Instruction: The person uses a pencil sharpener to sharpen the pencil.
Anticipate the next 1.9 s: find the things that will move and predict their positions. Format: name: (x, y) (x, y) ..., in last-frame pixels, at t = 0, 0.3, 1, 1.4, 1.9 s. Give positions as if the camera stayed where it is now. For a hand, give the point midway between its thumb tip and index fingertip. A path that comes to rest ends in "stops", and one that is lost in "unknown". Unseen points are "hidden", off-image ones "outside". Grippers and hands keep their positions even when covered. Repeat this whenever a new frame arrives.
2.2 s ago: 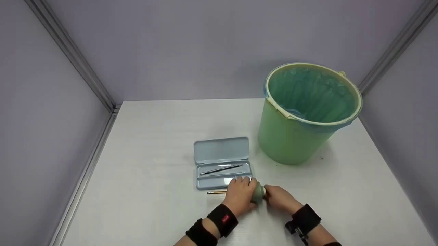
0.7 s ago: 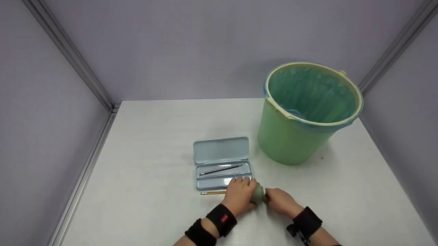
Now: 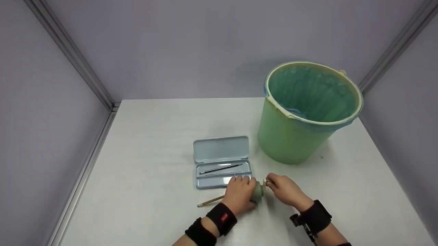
left hand: (255, 190) (255, 188) (255, 190) (247, 183) (212, 199)
right hand: (266, 182) (266, 182) (265, 199) (264, 198) (259, 184)

